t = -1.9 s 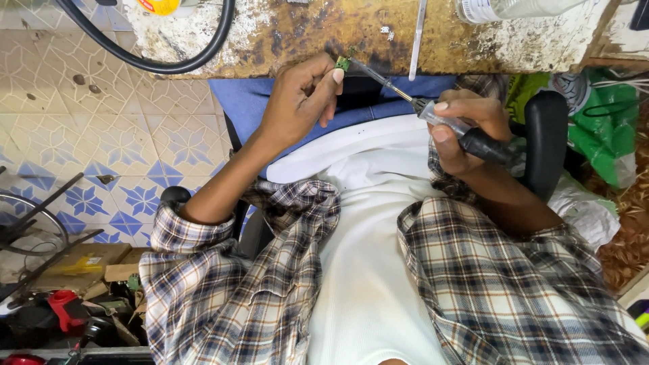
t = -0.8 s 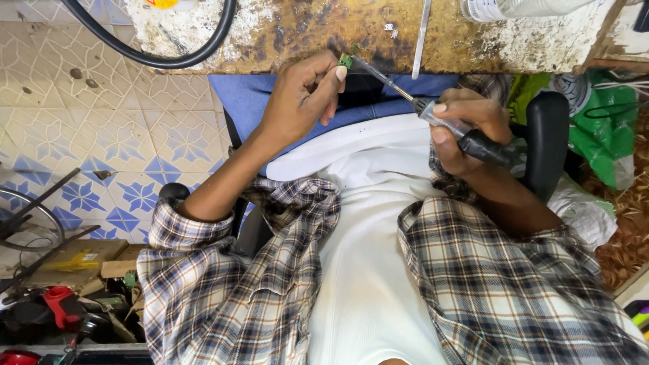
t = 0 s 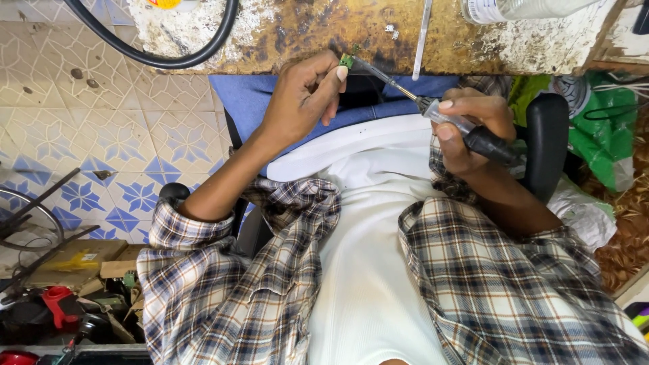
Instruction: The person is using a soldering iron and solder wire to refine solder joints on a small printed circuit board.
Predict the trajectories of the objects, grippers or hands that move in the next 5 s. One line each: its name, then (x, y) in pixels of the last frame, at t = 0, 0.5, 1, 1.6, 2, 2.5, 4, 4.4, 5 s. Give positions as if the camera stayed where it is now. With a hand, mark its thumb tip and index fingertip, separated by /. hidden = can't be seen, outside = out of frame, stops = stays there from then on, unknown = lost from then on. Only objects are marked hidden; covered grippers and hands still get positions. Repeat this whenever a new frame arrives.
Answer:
soldering iron with grey and black handle: (437, 112) (440, 110) (440, 110) (439, 111) (441, 111) (440, 111) (448, 122) (435, 120) (425, 120)
right hand: (448, 125)/(447, 108) (449, 122)/(450, 108) (447, 123)/(448, 106) (446, 123)/(447, 108) (449, 124)/(450, 109) (447, 124)/(450, 108) (456, 146)/(467, 123) (442, 140)/(447, 121) (430, 136)/(433, 118)

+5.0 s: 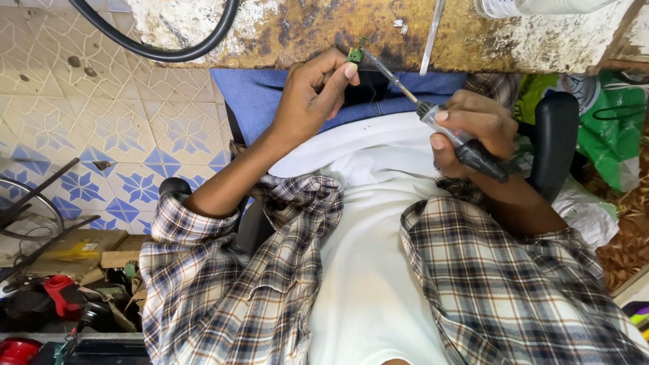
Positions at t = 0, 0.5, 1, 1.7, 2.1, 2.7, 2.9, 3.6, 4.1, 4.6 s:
small green circuit board: (356, 54) (356, 55) (356, 63) (365, 87) (367, 89) (364, 85) (363, 80) (344, 55) (356, 54) (370, 95)
soldering iron with grey and black handle: (433, 118) (432, 118) (437, 125) (463, 164) (465, 167) (461, 161) (458, 155) (484, 180) (484, 168) (488, 179)
left hand: (352, 69)/(352, 88) (352, 69)/(353, 89) (354, 77)/(343, 96) (361, 99)/(352, 110) (363, 100)/(357, 107) (359, 97)/(346, 116) (359, 93)/(348, 110) (349, 68)/(353, 92) (356, 75)/(359, 95) (363, 110)/(373, 125)
right hand: (438, 135)/(442, 117) (436, 135)/(440, 117) (442, 142)/(446, 126) (471, 191)/(482, 168) (469, 190)/(476, 172) (467, 187)/(475, 164) (463, 179)/(471, 158) (500, 208)/(510, 186) (491, 201)/(500, 178) (499, 207)/(512, 185)

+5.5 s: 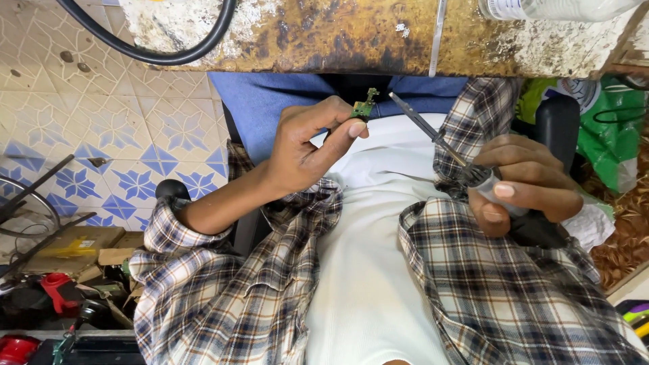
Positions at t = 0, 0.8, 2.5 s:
small green circuit board: (364, 107) (355, 102) (344, 46)
left hand: (359, 124)/(363, 135) (351, 117)/(351, 134) (329, 61)/(344, 85)
right hand: (493, 206)/(513, 189) (503, 202)/(519, 179) outside

